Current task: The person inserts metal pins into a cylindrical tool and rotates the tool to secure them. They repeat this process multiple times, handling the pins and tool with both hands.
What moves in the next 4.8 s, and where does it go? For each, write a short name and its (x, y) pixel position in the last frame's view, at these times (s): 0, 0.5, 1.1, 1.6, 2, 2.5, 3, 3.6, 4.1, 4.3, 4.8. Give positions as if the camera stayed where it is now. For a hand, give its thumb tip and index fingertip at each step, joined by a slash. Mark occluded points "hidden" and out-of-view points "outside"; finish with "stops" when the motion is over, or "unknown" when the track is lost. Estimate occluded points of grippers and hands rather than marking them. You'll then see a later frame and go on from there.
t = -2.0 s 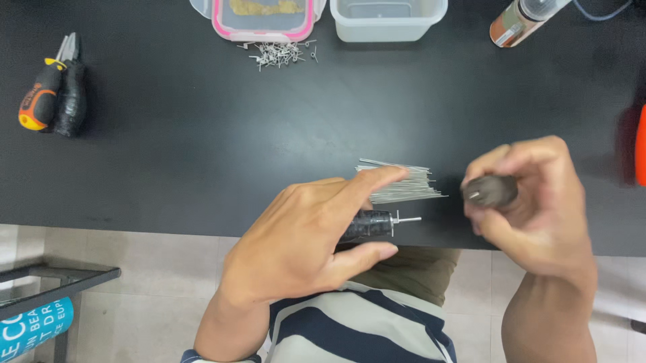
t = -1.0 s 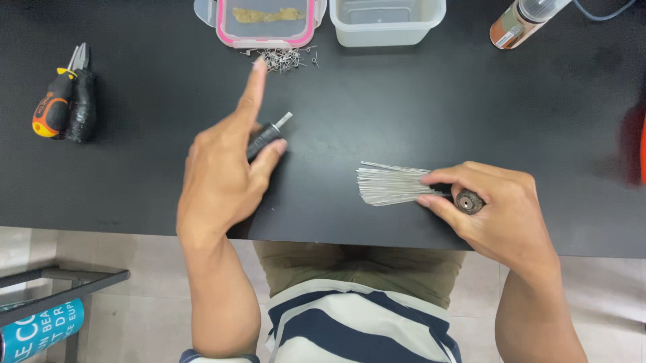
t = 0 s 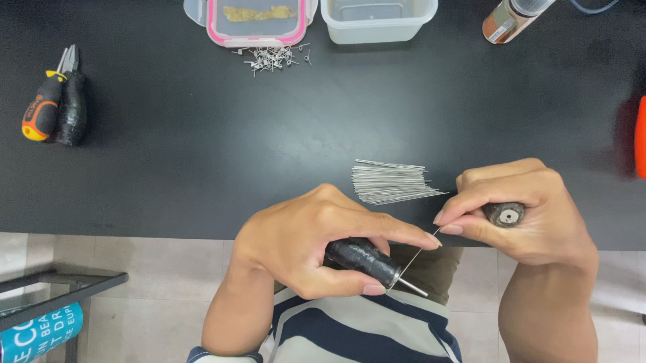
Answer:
black-handled tool with metal rod: (365, 260) (364, 263) (374, 233) (380, 227) (380, 228) (407, 244) (401, 240) (396, 228) (395, 231) (393, 223) (364, 221)
gray-brown cylindrical winding tool: (505, 213) (503, 216) (455, 222) (443, 227) (444, 229) (455, 235) (447, 230) (440, 214) (442, 222) (441, 217) (483, 184)
thin metal pin: (419, 251) (418, 252) (413, 203) (416, 197) (412, 199) (433, 262) (422, 262) (411, 232) (413, 233) (411, 219) (394, 216)
left hand: (381, 287)/(427, 245) (385, 291)/(414, 264) (405, 269)/(412, 213) (408, 243)/(414, 204) (409, 243)/(413, 205) (413, 252)/(430, 215) (406, 250)/(435, 185) (402, 238)/(415, 202) (403, 242)/(406, 214) (398, 234)/(421, 168) (390, 237)/(396, 183)
right hand: (446, 224)/(442, 223) (443, 227)/(439, 226) (472, 232)/(476, 214) (446, 241)/(448, 242) (435, 240)/(464, 224) (496, 247)/(440, 213) (447, 244)/(451, 218) (480, 233)/(423, 182) (442, 229)/(436, 212) (470, 193)/(484, 228) (443, 176)/(452, 163)

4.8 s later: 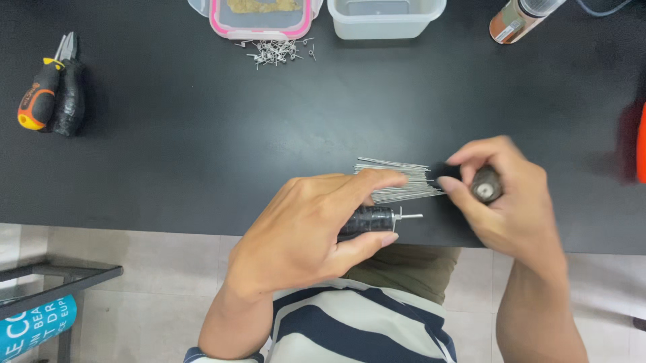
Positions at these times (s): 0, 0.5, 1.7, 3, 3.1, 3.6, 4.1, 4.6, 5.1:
black-handled tool with metal rod: (366, 220) (324, 194) (358, 244) (375, 228) (378, 226) (382, 228) (411, 247) (407, 236) (402, 229)
gray-brown cylindrical winding tool: (486, 186) (476, 195) (544, 215) (465, 214) (466, 232) (451, 230) (455, 236) (453, 226) (443, 218)
thin metal pin: (397, 216) (354, 189) hidden hidden hidden hidden hidden hidden hidden
thin metal pin: hidden hidden (439, 242) (419, 198) (422, 195) (419, 202) (433, 268) (428, 259) (416, 222)
left hand: (392, 236)/(400, 182) (345, 204)/(348, 183) (379, 270)/(417, 230) (404, 253)/(418, 207) (408, 251)/(418, 203) (410, 248)/(421, 207) (415, 249)/(444, 212) (412, 246)/(425, 207) (406, 239)/(439, 169)
right hand: (446, 177)/(454, 164) (435, 179)/(440, 178) (467, 217)/(474, 212) (484, 227)/(485, 202) (458, 255)/(486, 218) (444, 245)/(469, 228) (501, 214)/(470, 252) (464, 267)/(468, 201) (474, 212)/(454, 229)

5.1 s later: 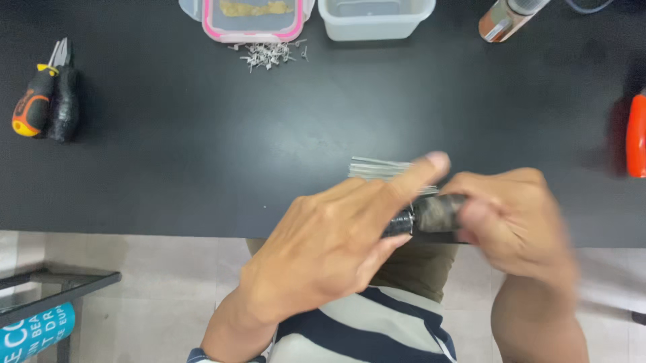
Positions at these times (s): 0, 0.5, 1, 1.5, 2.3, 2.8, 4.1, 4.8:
black-handled tool with metal rod: (398, 224) (395, 222) (387, 219) (362, 214) (250, 141) (318, 185) (367, 251) (373, 218)
gray-brown cylindrical winding tool: (439, 213) (439, 208) (436, 212) (476, 191) (461, 196) (490, 191) (513, 213) (465, 224)
thin metal pin: (412, 217) (406, 221) (403, 215) (390, 212) hidden hidden hidden hidden
thin metal pin: hidden hidden hidden hidden hidden hidden (424, 239) (415, 190)
left hand: (402, 234)/(433, 164) (396, 232)/(418, 191) (396, 238)/(411, 165) (382, 225)/(385, 204) (272, 152)/(243, 64) (349, 201)/(358, 164) (390, 278)/(420, 249) (406, 249)/(415, 198)
right hand: (469, 206)/(450, 224) (484, 197)/(427, 195) (429, 236)/(434, 198) (432, 176)/(440, 170) (414, 193)/(418, 174) (436, 175)/(436, 180) (446, 213)/(449, 215) (451, 246)/(485, 211)

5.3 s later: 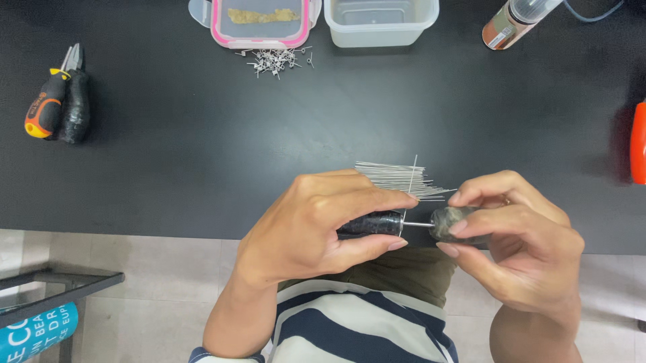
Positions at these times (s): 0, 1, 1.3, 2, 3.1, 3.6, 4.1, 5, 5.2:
black-handled tool with metal rod: (371, 224) (409, 243) (408, 237) (406, 231) (380, 230) (359, 212) (263, 146) (365, 250) (366, 253)
gray-brown cylindrical winding tool: (457, 225) (454, 233) (449, 225) (446, 218) (478, 224) (472, 196) (463, 202) (524, 224) (508, 220)
thin metal pin: (409, 196) (435, 264) (429, 253) (416, 229) (406, 228) (387, 206) (305, 102) hidden hidden
left hand: (402, 242)/(409, 203) (415, 251)/(433, 211) (403, 238)/(432, 215) (403, 240)/(432, 202) (401, 257)/(411, 168) (379, 218)/(380, 200) (278, 157)/(277, 80) (386, 276)/(427, 233) (387, 279)/(427, 236)
right hand: (440, 238)/(456, 228) (496, 237)/(444, 213) (492, 200)/(469, 245) (483, 187)/(487, 233) (462, 240)/(484, 204) (433, 179)/(438, 177) (411, 206)/(421, 177) (459, 233)/(456, 225) (447, 223)/(446, 222)

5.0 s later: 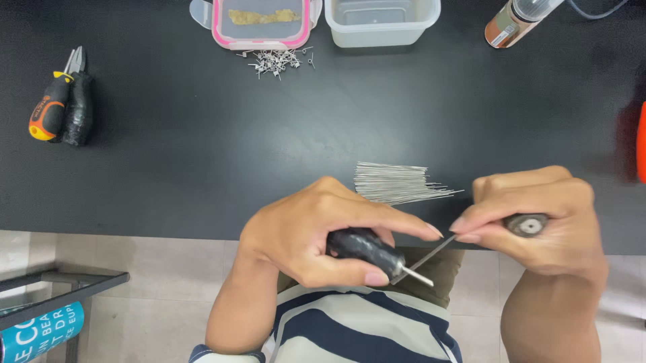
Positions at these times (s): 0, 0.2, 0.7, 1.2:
gray-brown cylindrical winding tool: (526, 224) (511, 220) (507, 219) (499, 215)
thin metal pin: (427, 256) (421, 251) (422, 246) (423, 238)
left hand: (386, 277)/(428, 233) (388, 280)/(428, 236) (386, 280)/(420, 249) (390, 279)/(416, 252)
right hand: (461, 233)/(458, 225) (449, 223)/(447, 222) (446, 221)/(445, 221) (439, 230)/(442, 211)

